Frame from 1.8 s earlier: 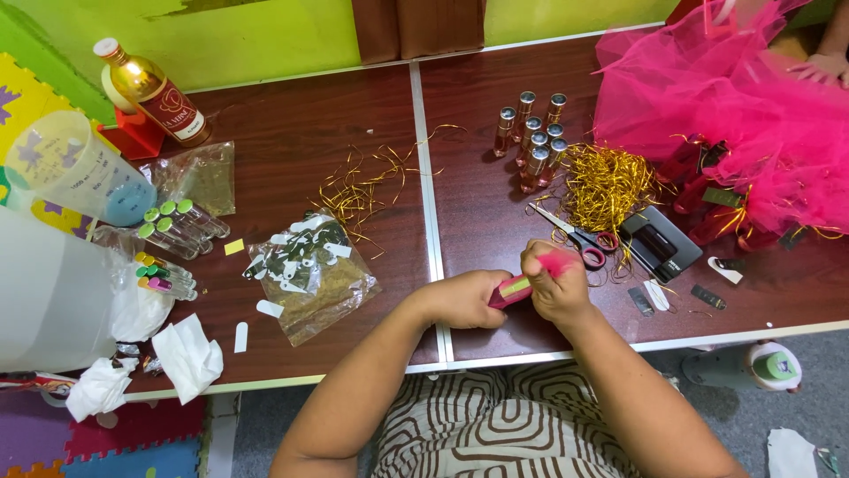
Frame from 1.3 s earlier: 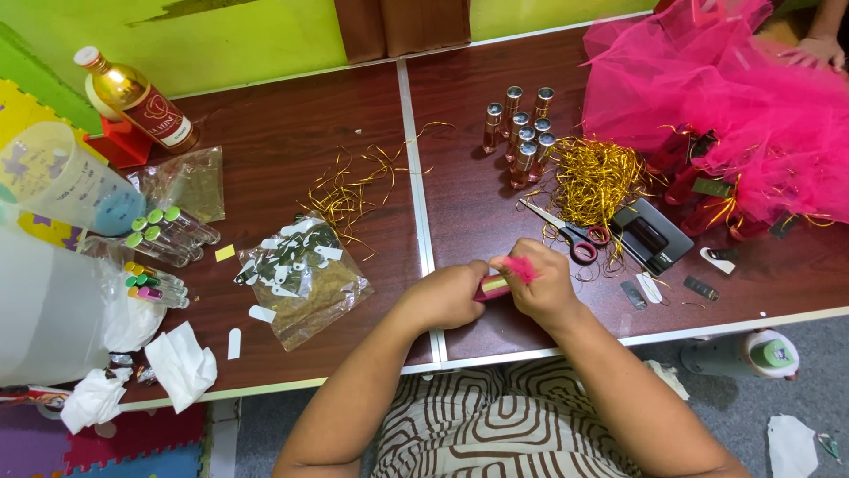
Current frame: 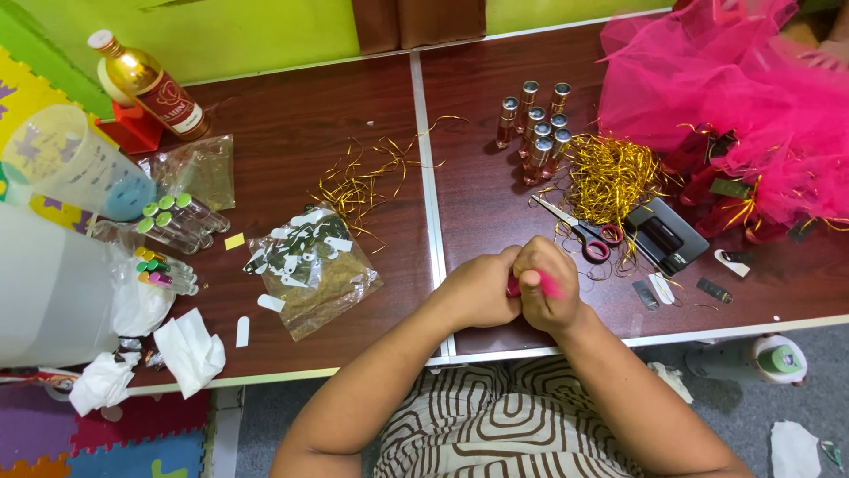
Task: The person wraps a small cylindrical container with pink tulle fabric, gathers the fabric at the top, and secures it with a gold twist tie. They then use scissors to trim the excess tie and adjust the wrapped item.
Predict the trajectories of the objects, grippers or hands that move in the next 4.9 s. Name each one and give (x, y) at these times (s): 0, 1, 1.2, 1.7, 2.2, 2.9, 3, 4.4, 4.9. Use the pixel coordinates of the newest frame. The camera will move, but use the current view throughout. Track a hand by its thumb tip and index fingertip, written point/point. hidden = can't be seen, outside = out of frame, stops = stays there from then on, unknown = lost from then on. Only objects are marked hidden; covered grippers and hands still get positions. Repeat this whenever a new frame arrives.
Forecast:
small bottle wrapped in pink tulle: (525, 285) (460, 238) (463, 242) (465, 242) (457, 233) (457, 232) (457, 234) (455, 240) (453, 245)
left hand: (521, 308)/(521, 273) (440, 200)/(488, 212) (446, 201)/(493, 217) (455, 201)/(499, 223) (472, 214)/(509, 226) (447, 204)/(471, 235) (440, 202)/(465, 235) (419, 199)/(441, 237) (413, 198)/(433, 242)
right hand: (530, 281)/(514, 281) (493, 262)/(494, 219) (479, 276)/(485, 242) (475, 278)/(486, 244) (488, 255)/(487, 247) (486, 267)/(476, 279) (489, 267)/(479, 278) (474, 276)/(483, 253) (515, 254)/(513, 242)

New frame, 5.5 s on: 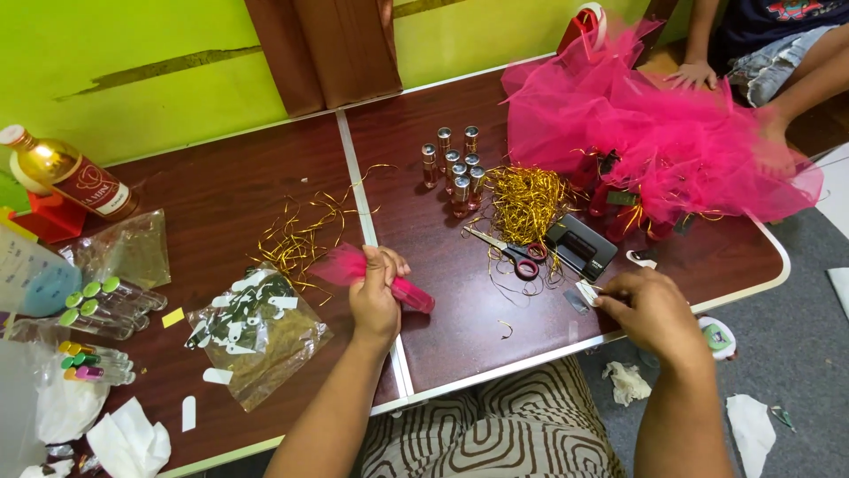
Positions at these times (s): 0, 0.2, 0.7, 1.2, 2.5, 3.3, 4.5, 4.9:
tangled bundle of gold ties: (525, 202) (525, 202) (525, 202) (525, 202) (525, 202) (525, 202) (509, 216) (519, 205)
left hand: (365, 249)/(389, 283) (367, 249)/(391, 283) (374, 251)/(396, 286) (380, 251)/(396, 291) (381, 255)/(400, 291) stops
right hand: (600, 301)/(603, 296) (611, 285)/(613, 293) (615, 278)/(612, 278) (565, 291)/(556, 272) (543, 378)/(533, 374) (515, 254)/(513, 248) (498, 173)/(495, 163) (565, 210)/(550, 198)

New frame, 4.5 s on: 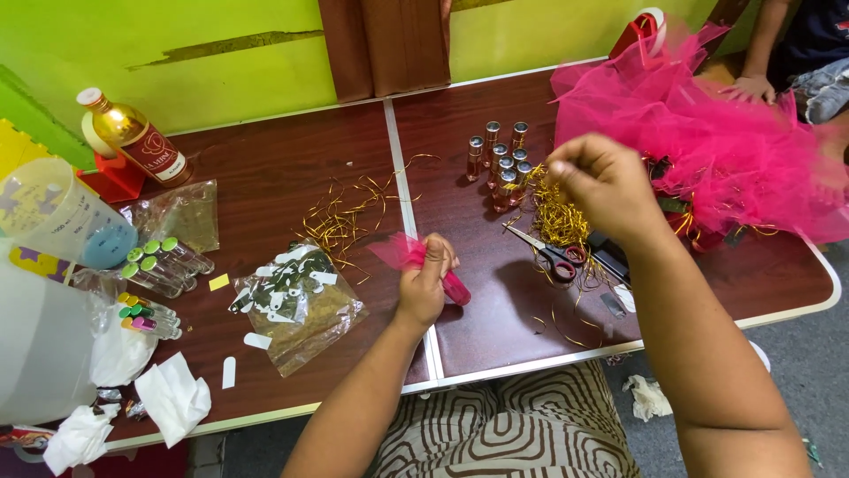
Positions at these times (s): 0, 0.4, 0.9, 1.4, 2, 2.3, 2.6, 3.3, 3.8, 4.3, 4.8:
small bottle wrapped in pink tulle: (444, 278) (448, 280) (449, 280) (452, 282) (451, 283) (453, 282) (453, 282) (458, 281) (461, 284) stops
black hole punch: (609, 255) (609, 255) (609, 255) (609, 255) (609, 255) (609, 255) (609, 255) (671, 256) (761, 289) (741, 277) (748, 270)
left hand: (432, 237)/(439, 274) (435, 239)/(441, 276) (439, 242)/(443, 278) (441, 243)/(445, 280) (441, 243)/(445, 279) (442, 243)/(445, 282) (441, 242)/(444, 281) (447, 245)/(454, 279) (451, 247)/(457, 281) (453, 247)/(459, 282) (456, 248)/(453, 288)
right hand: (554, 168)/(551, 158) (614, 213)/(600, 199) (603, 246)/(602, 237) (566, 294)/(563, 289) (608, 303)/(605, 293) (589, 314)/(588, 305) (612, 289)/(615, 278) (670, 272)/(685, 262) (769, 299)/(786, 296) (750, 285)/(773, 283) (629, 321)/(637, 310)

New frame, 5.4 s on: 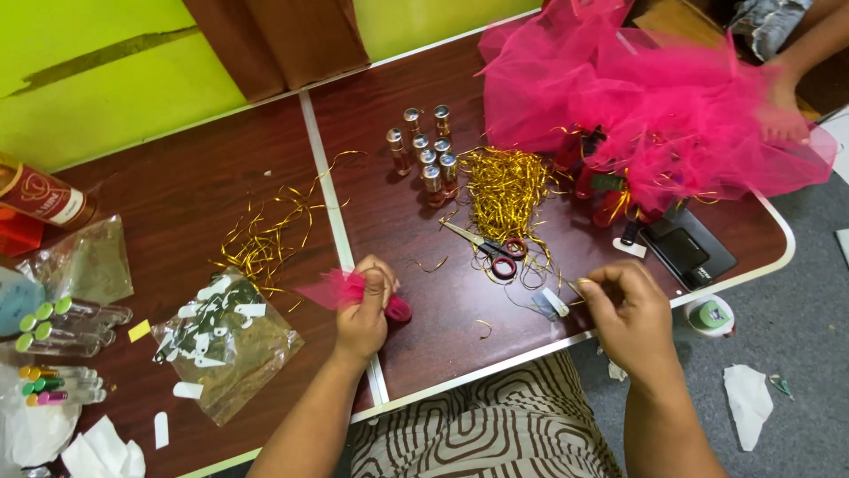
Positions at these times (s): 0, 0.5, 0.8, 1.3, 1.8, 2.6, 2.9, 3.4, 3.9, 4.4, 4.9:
gold twist tie strand: hidden hidden hidden hidden hidden hidden (499, 275) (493, 295) (489, 313) (487, 315) (499, 312)
right hand: (584, 283)/(591, 279) (579, 271)/(576, 266) (633, 256)/(629, 255) (658, 268)/(652, 238) (544, 306)/(532, 290) (505, 320)/(515, 276) (499, 332)/(509, 291) (505, 370)/(497, 333) (521, 388)/(510, 362) (516, 296)/(513, 284) (498, 262)/(506, 258)

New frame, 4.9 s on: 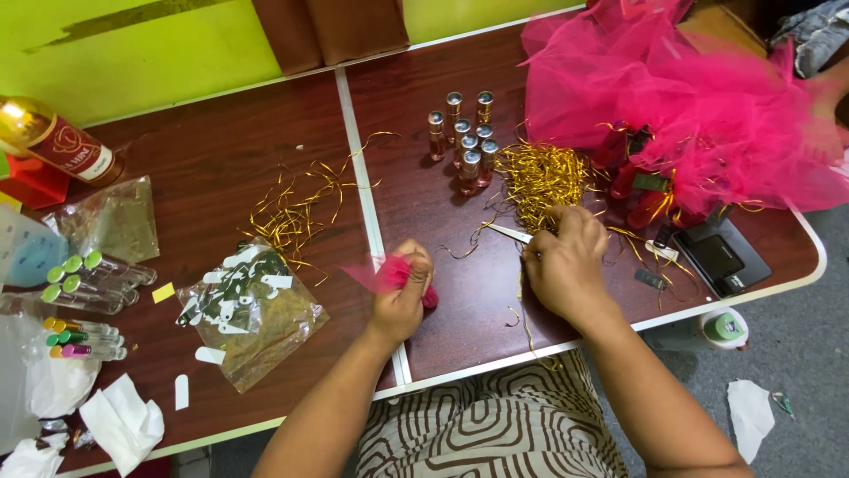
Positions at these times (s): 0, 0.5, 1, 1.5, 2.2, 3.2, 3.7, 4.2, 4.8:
small bottle wrapped in pink tulle: (414, 287) (411, 286) (410, 286) (407, 292) (390, 290) (320, 272) (327, 274) stops
scissors with red and black handles: (520, 236) (520, 236) (520, 236) (520, 236) (520, 236) (569, 257) (584, 257) (599, 274) (523, 295)
gold twist tie strand: (524, 308) (534, 299) (528, 235) (430, 273) (475, 279) (444, 251) (448, 257) stops
left hand: (425, 258)/(419, 293) (428, 258)/(423, 296) (415, 258)/(423, 283) (372, 246)/(396, 296) (355, 233)/(372, 285) (257, 250)/(304, 281) (279, 246)/(321, 282) (283, 251)/(327, 275) (282, 246)/(322, 283)
right hand: (527, 259)/(536, 256) (563, 275)/(566, 273) (585, 48)/(602, 55) (437, 270)/(438, 275) (575, 258)/(564, 249) (587, 275)/(592, 262) (604, 277)/(612, 263) (627, 270)/(623, 262) (589, 280)/(585, 265)

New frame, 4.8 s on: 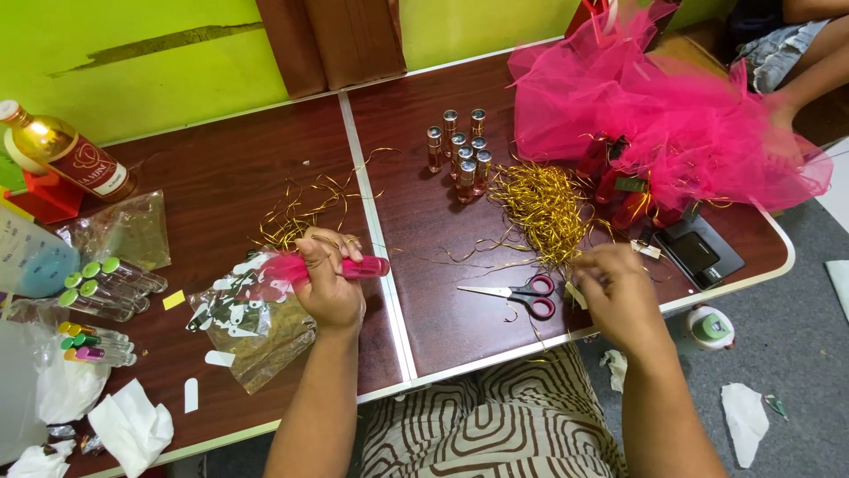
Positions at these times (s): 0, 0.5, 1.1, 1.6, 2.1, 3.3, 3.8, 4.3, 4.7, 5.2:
small bottle wrapped in pink tulle: (342, 268) (342, 267) (347, 265) (349, 266) (353, 267) (334, 269) (331, 268) (360, 270) (379, 272) (401, 275)
scissors with red and black handles: (520, 293) (517, 295) (526, 288) (586, 240) (533, 270) (488, 295) (523, 304) (556, 240) (546, 240) (553, 244)
gold twist tie strand: (448, 254) (445, 253) (442, 253) (441, 253) (441, 253) (393, 249) (364, 249) (398, 257) (418, 263) (434, 260)
left hand: (302, 242)/(337, 278) (300, 240)/(336, 274) (306, 232)/(339, 270) (302, 230)/(336, 267) (308, 229)/(339, 271) (272, 230)/(307, 269) (268, 231)/(301, 272) (342, 231)/(360, 274) (368, 232)/(380, 275) (399, 228)/(403, 272)
right hand: (580, 277)/(576, 263) (551, 305)/(541, 296) (550, 312)/(550, 294) (578, 284)/(569, 251) (536, 304)/(526, 281) (502, 315)/(481, 319) (516, 309)/(522, 288) (565, 261)/(568, 241) (564, 262)/(562, 248) (437, 288)/(432, 256)

